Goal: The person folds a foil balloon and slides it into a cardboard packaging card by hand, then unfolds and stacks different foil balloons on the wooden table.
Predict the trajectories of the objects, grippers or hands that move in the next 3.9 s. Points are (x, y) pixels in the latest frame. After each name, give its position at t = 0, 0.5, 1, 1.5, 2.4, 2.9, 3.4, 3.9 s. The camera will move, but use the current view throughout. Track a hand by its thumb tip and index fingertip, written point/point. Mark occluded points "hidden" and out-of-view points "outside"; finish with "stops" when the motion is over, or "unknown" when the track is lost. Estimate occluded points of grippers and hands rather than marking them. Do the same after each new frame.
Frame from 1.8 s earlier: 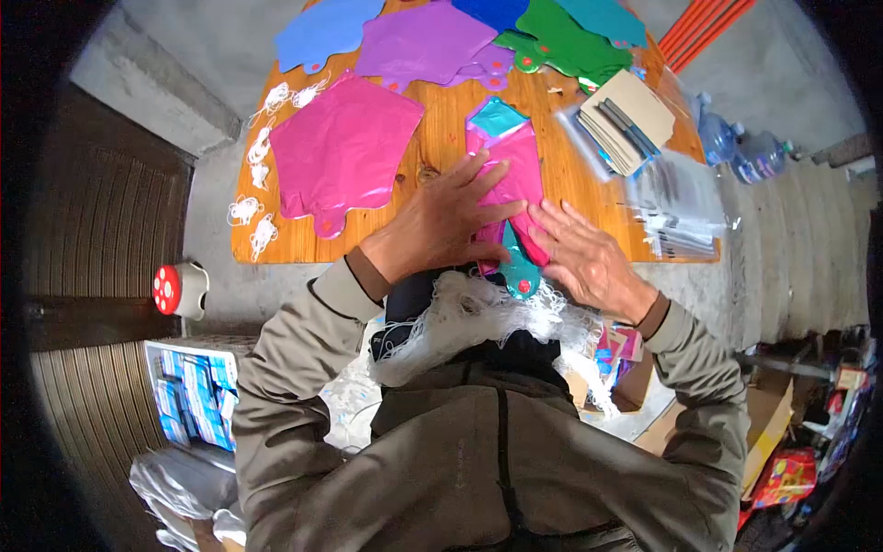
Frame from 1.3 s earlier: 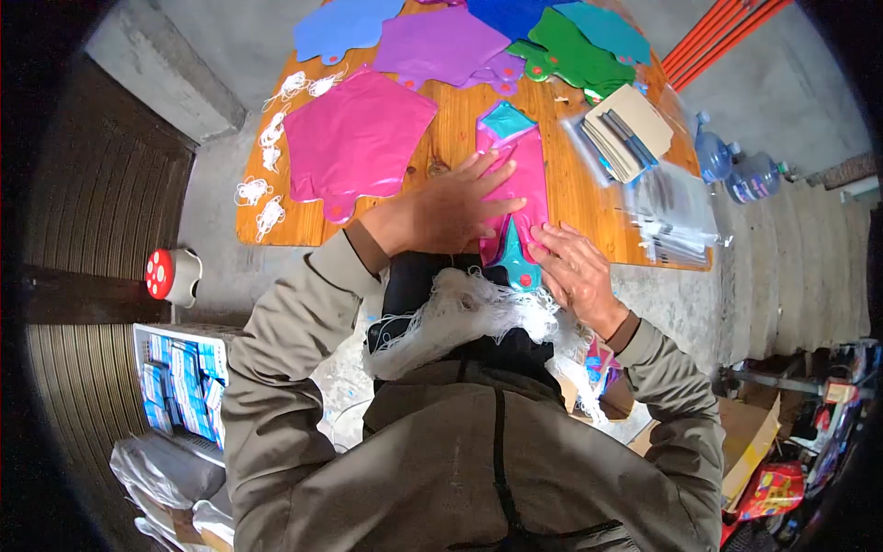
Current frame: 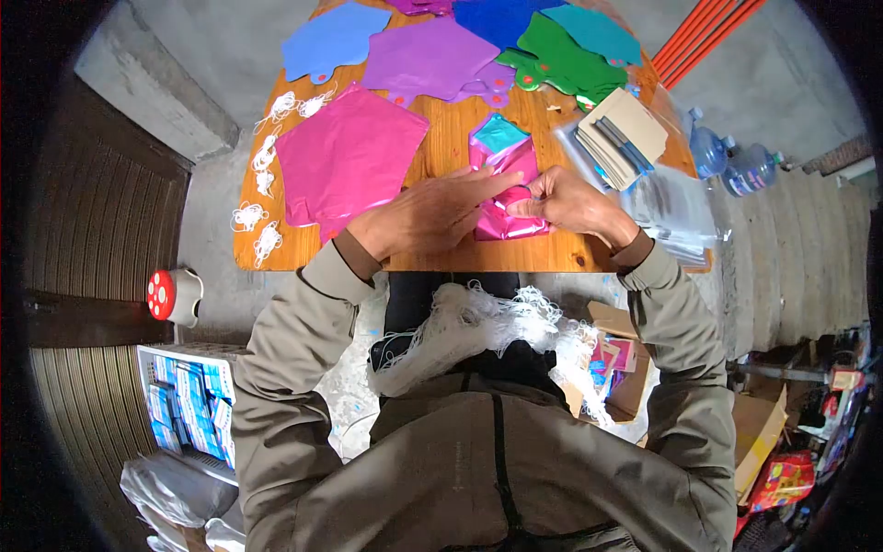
left hand: (478, 215)/(514, 173) (490, 232)/(521, 195) (493, 232)/(514, 199) (494, 232)/(514, 193) (489, 233)/(509, 192) stops
right hand: (508, 210)/(548, 219) (518, 204)/(533, 207) (546, 227)/(550, 232) (546, 217)/(559, 222) (533, 255)/(537, 221) (520, 161)/(543, 155) (519, 172)/(537, 163) (535, 172)/(530, 162)

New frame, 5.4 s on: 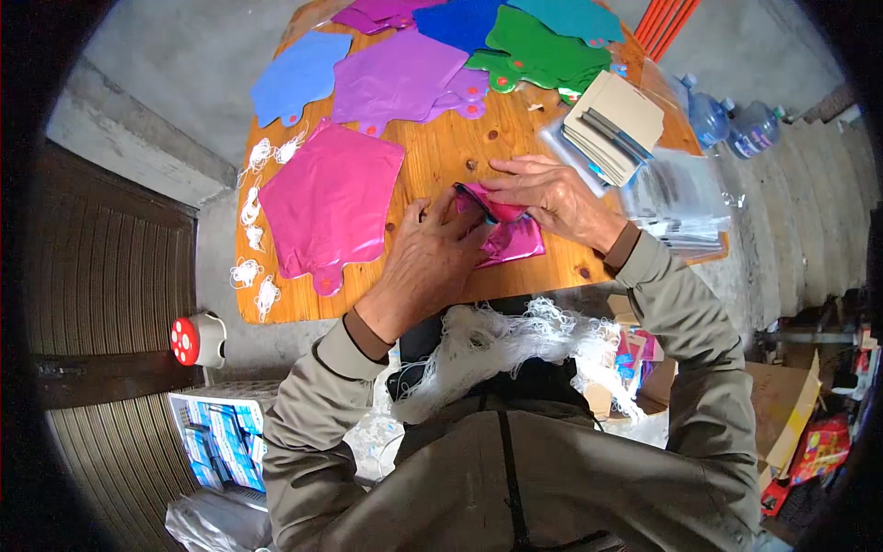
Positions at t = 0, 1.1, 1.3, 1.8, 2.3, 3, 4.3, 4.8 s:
left hand: (479, 256)/(491, 229) (476, 257)/(480, 232) (478, 259)/(482, 230) (476, 261)/(478, 235) (475, 260)/(481, 231) (476, 257)/(498, 227) (479, 255)/(479, 189) (477, 259)/(482, 207)
right hand: (529, 205)/(492, 196) (567, 199)/(526, 186) (575, 198)/(544, 183) (566, 191)/(526, 183) (525, 189)/(535, 177) (522, 172)/(537, 170) (511, 243)/(490, 194) (506, 261)/(492, 197)

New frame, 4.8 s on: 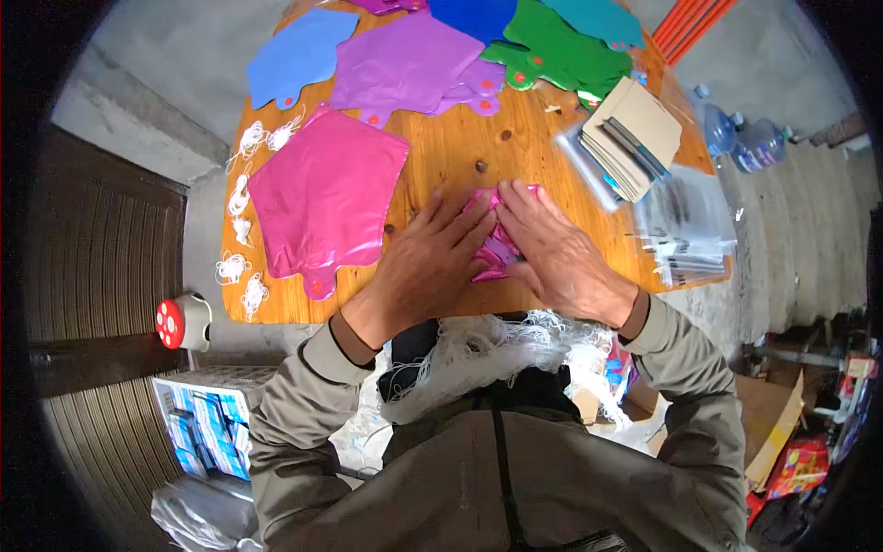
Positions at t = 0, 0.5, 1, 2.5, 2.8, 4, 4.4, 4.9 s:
folded pink and teal foil balloon bundle: (498, 233) (502, 235) (507, 234) stops
cardboard packaging card: (644, 119) (644, 119) (644, 119) (644, 119) (644, 119) (644, 119) (646, 119) (548, 142)
left hand: (482, 270)/(492, 215) (487, 270)/(513, 216) (485, 274)/(525, 237) (490, 275)/(523, 236) (501, 280)/(527, 238) (487, 271)/(516, 235) (485, 269)/(515, 233) (480, 275)/(512, 233)
right hand: (513, 275)/(504, 206) (513, 299)/(511, 223) (548, 292)/(550, 266) (539, 256)/(549, 286) (532, 276)/(557, 204) (640, 225)/(647, 202) (665, 153)/(667, 152) (585, 200)/(590, 198)

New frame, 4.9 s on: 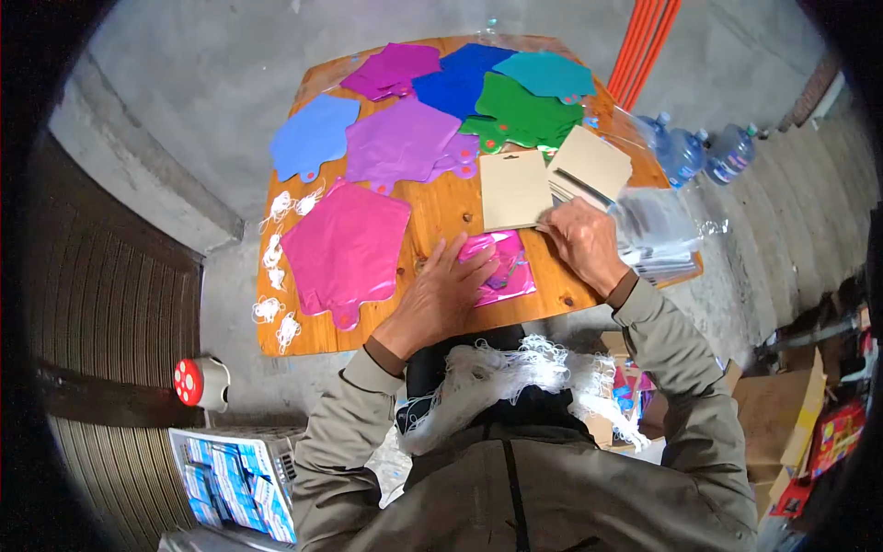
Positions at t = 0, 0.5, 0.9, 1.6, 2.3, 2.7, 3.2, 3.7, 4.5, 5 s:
folded pink and teal foil balloon bundle: (495, 266) (490, 278) (485, 279) (487, 278) (488, 277) (492, 277) (491, 277) (492, 279) (493, 276) (503, 302)
cardboard packaging card: (515, 190) (475, 211) (457, 205) (465, 196) stops
small white string bundle: (308, 201) (308, 201) (308, 201) (303, 199) (462, 190) (456, 207) (452, 212) (459, 212) (469, 213) (469, 213)
left hand: (474, 300)/(494, 262) (474, 307)/(491, 271) (476, 306)/(491, 272) (466, 333)/(460, 320) (474, 304)/(489, 270) (475, 306)/(491, 269) (475, 305)/(489, 269) (476, 305)/(489, 269) (475, 305)/(491, 270) (489, 337)/(500, 300)
right hand: (547, 227)/(549, 225) (513, 240)/(507, 232) (499, 243)/(486, 233) (302, 200)/(311, 188) (458, 186)/(461, 192) (457, 214)/(470, 213) (452, 207)/(458, 192) (470, 218)/(474, 217) (522, 237)/(517, 227) (510, 350)/(505, 302)

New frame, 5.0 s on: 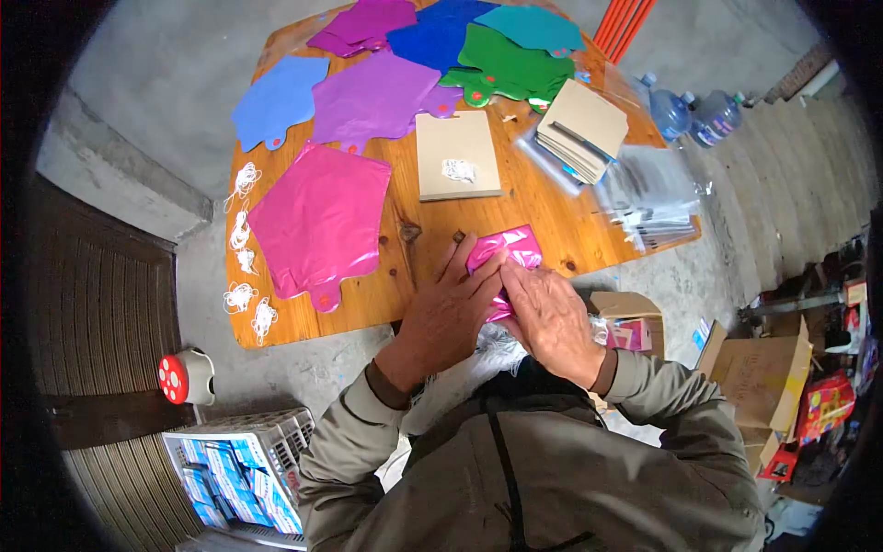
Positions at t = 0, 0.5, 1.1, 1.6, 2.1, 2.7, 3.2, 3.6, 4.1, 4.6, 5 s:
folded pink and teal foil balloon bundle: (504, 269) (508, 262) (549, 255) (535, 278) (542, 279) (540, 270) (520, 268) (495, 188) (459, 148) (456, 160) (455, 161)
left hand: (490, 309)/(500, 267) (485, 292)/(478, 238) (521, 285)/(512, 287) (511, 292)/(510, 288) (498, 278)/(507, 273) (501, 279)/(507, 280) (491, 264)/(491, 270) (456, 183)/(461, 187) (431, 139)/(428, 144) (426, 155)/(418, 163) (425, 155)/(411, 154)
right hand: (512, 322)/(507, 270) (526, 276)/(524, 267) (574, 258)/(559, 248) (554, 254)/(553, 250) (567, 244)/(568, 268) (562, 241)/(576, 264) (549, 248)/(550, 261) (526, 178)/(541, 201) (480, 135)/(493, 152) (473, 152)/(488, 171) (476, 154)/(492, 163)

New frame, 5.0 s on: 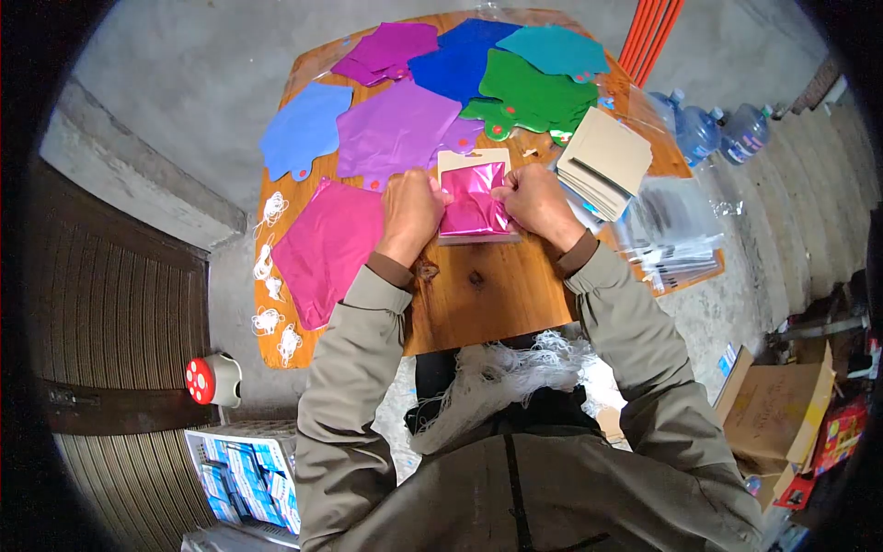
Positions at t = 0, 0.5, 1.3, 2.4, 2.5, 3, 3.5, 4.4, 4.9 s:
folded pink and teal foil balloon bundle: (473, 199) (476, 201) (494, 232) (512, 274) (513, 272) (513, 271) (509, 274) (510, 261) (528, 296)
cardboard packaging card: (476, 196) (476, 196) (489, 225) (502, 268) (504, 268) (502, 267) (498, 268) (501, 260) (523, 294)
left hand: (444, 193)/(431, 192) (456, 210)/(486, 176) (480, 245)/(499, 203) (520, 309)/(523, 256) (519, 310)/(525, 259) (515, 307)/(530, 260) (518, 312)/(535, 273) (512, 305)/(534, 263) (533, 347)/(554, 304)
right hand: (494, 193)/(510, 201) (496, 198)/(512, 200) (525, 274)/(529, 267) (534, 241)/(544, 251) (535, 236)/(544, 245) (528, 235)/(535, 236) (557, 311)/(555, 297) (539, 284)/(564, 268) (572, 335)/(570, 359)

